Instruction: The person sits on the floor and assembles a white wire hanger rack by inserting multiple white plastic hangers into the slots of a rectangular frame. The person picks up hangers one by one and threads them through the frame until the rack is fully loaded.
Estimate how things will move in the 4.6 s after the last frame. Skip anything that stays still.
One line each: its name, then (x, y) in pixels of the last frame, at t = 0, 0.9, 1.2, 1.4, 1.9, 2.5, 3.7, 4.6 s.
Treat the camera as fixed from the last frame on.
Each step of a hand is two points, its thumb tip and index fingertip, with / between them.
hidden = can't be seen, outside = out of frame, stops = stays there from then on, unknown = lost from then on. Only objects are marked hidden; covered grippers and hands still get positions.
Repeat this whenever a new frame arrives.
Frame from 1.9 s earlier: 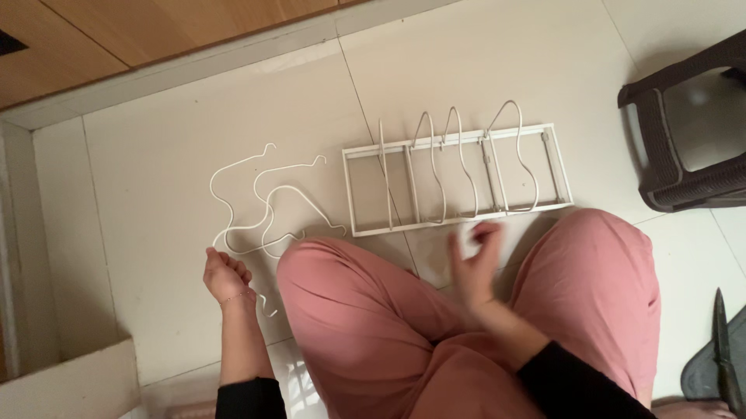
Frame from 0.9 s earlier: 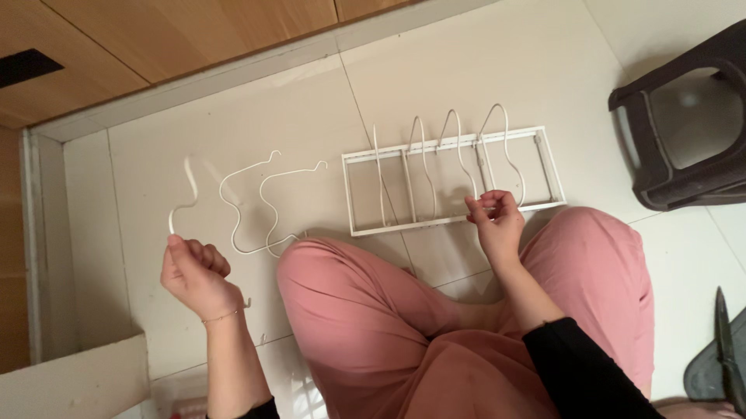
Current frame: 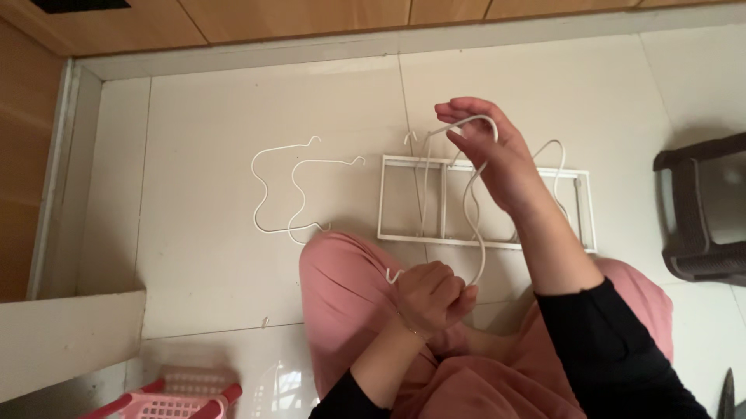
white rectangular rack frame: (480, 205) (480, 205) (480, 205) (480, 205) (495, 202) (497, 192) (499, 198) (496, 200)
white wavy wire divider: (469, 196) (470, 190) (434, 189) (422, 185) (418, 193) (417, 178) (423, 182) (423, 186)
left hand: (473, 277)/(452, 289) (398, 247)/(381, 232) (368, 208)/(373, 190) (380, 221)/(392, 210) (390, 221)/(387, 221) (407, 225)/(405, 218) (402, 231)/(403, 203) (403, 235)/(403, 197)
right hand: (470, 129)/(456, 101) (459, 115)/(442, 94) (437, 116)/(413, 106) (426, 125)/(405, 116) (421, 126)/(405, 122) (426, 114)/(421, 110) (426, 123)/(415, 129) (423, 133)/(412, 138)

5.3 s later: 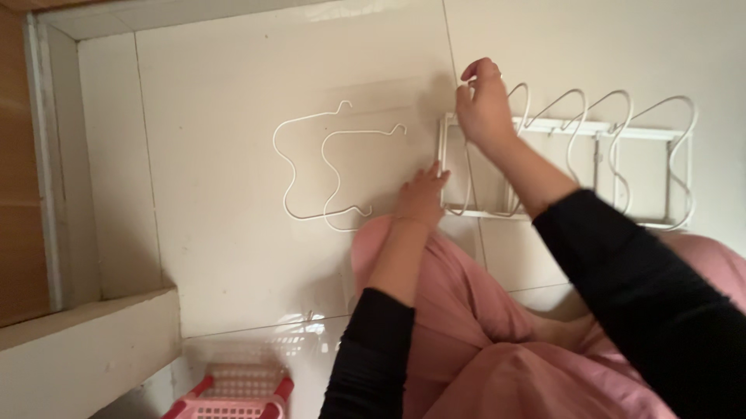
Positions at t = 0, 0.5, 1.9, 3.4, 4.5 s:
white wavy wire divider: (469, 161) (458, 148) stops
white wavy wire divider: (340, 179) (340, 179) (339, 167) outside outside
left hand: (440, 210)/(445, 171) (327, 203)/(312, 193) (340, 181)/(331, 181) (656, 193)/(658, 247) (647, 262)/(639, 248)
right hand: (466, 86)/(466, 73) (594, 182)/(610, 160) (576, 245)/(569, 241) outside outside

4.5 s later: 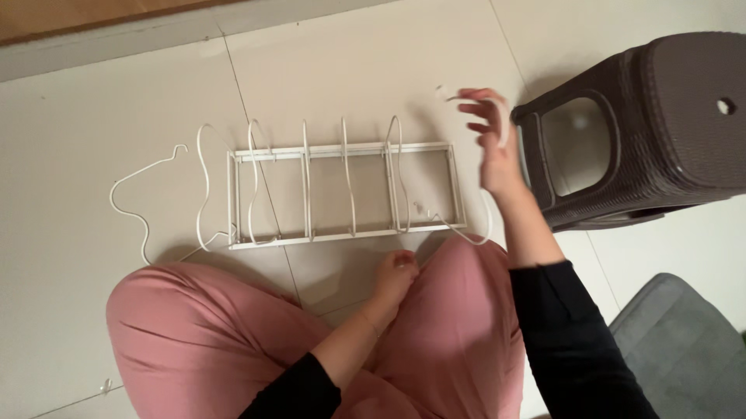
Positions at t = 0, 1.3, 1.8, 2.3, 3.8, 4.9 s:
white wavy wire divider: (209, 189) (200, 202) (204, 199) (205, 198) (210, 191) (211, 186)
white wavy wire divider: (485, 172) (422, 163) (433, 172) (421, 177) (423, 176) (431, 177)
left hand: (414, 270)/(412, 257) (419, 221)/(428, 233) (422, 228)/(429, 234) (419, 223)/(427, 233) (434, 224)/(428, 230) (434, 226)/(429, 231)
right hand: (483, 132)/(473, 92) (408, 118)/(403, 112) (434, 134)/(431, 125) (416, 137)/(406, 128) (417, 135)/(408, 129) (430, 132)/(422, 126)

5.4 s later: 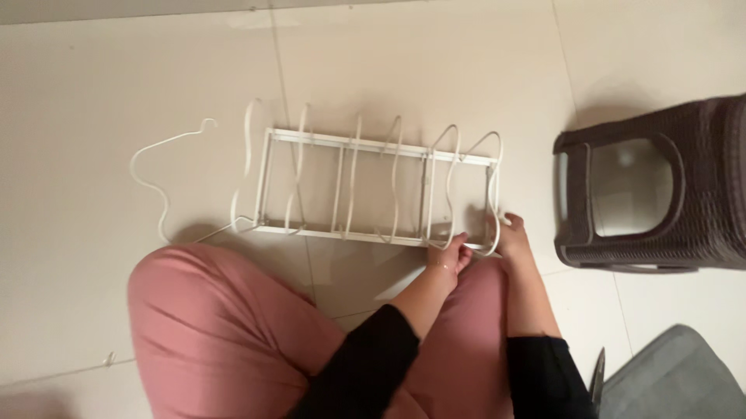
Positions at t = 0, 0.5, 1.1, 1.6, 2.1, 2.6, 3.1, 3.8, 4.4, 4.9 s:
white rectangular rack frame: (375, 193) (382, 194) (366, 180) (311, 177) (288, 196) (288, 196) (288, 196) (316, 177) (319, 182) (310, 181)
white wavy wire divider: (248, 165) (274, 158) (270, 168) (183, 145) (95, 173) (95, 173) (95, 173) (150, 150) stops
white wavy wire divider: (491, 194) (501, 198) (480, 176) (416, 177) (396, 191) (396, 191) (396, 191) (410, 169) stops
white wavy wire divider: (168, 198) (168, 198) (155, 193) outside (552, 299) (528, 293) (557, 290) (563, 285) (529, 234) (500, 210)
left hand: (466, 235)/(463, 238) (185, 217)/(185, 218) (169, 209)/(157, 202) outside (474, 320)/(460, 328) (485, 338)/(484, 327) (404, 284)/(407, 272) (424, 238)/(425, 233) (425, 286)/(435, 275) (254, 183)/(265, 195)
right hand: (494, 210)/(506, 208) (490, 223)/(487, 220) (476, 205)/(477, 201) (422, 222)/(427, 209) (620, 311)/(715, 228) (508, 260)/(590, 215) (570, 267)/(579, 243) (568, 262)/(575, 245) (559, 231)/(551, 222) (535, 202)/(512, 209)

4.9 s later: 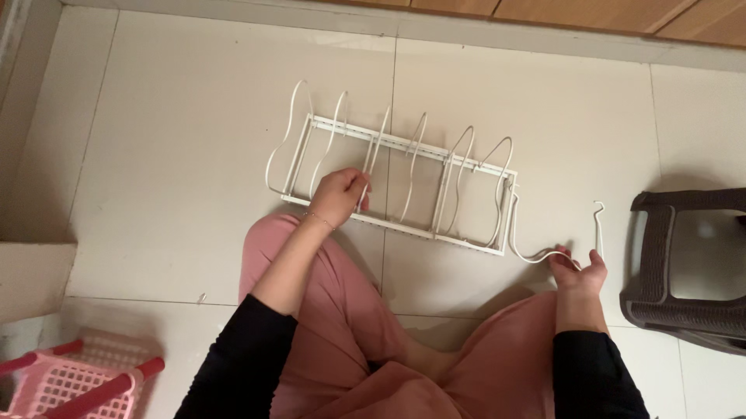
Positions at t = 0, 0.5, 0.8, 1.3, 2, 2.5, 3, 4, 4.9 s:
left hand: (365, 176)/(368, 189) (362, 179)/(362, 187) (378, 186)/(383, 189) (369, 190)/(364, 189) (362, 210)/(361, 198) (365, 205)/(367, 202) (350, 207)/(351, 196) (353, 222)/(354, 187) (360, 224)/(359, 198)
right hand: (596, 250)/(570, 253) (574, 251)/(572, 250) (509, 243)/(526, 239) (502, 238)/(504, 240) (500, 235)/(506, 236) (506, 244)/(505, 245) (505, 252)/(506, 247) (495, 246)/(495, 254) (501, 245)/(504, 250)

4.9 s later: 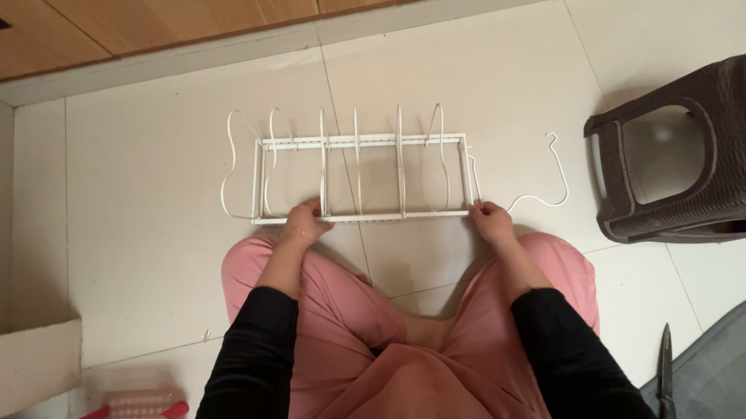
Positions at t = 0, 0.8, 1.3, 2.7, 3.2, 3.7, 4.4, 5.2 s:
white wavy wire divider: (234, 164) (239, 161) (239, 161) (238, 167) (238, 172) (241, 172) (245, 172) (248, 173)
white wavy wire divider: (443, 156) (440, 157) (440, 157) (448, 164) (450, 168) (452, 168) (458, 173) (464, 174)
white wavy wire divider: (525, 194) (523, 197) (527, 200) (500, 149) (481, 152) (493, 162) (494, 170) (512, 174)
left hand: (330, 225)/(324, 202) (395, 293)/(395, 270) (432, 280)/(436, 262) (469, 236)/(456, 206) (470, 220)/(465, 223) (468, 220)/(469, 226) (465, 234)/(467, 226) (436, 278)/(439, 272)
right hand: (472, 207)/(477, 210) (559, 196)/(577, 201) (566, 188)/(572, 197) (496, 97)/(499, 114) (471, 89)/(456, 100) (473, 96)/(464, 114) (468, 109)/(461, 130) (475, 192)/(479, 190)

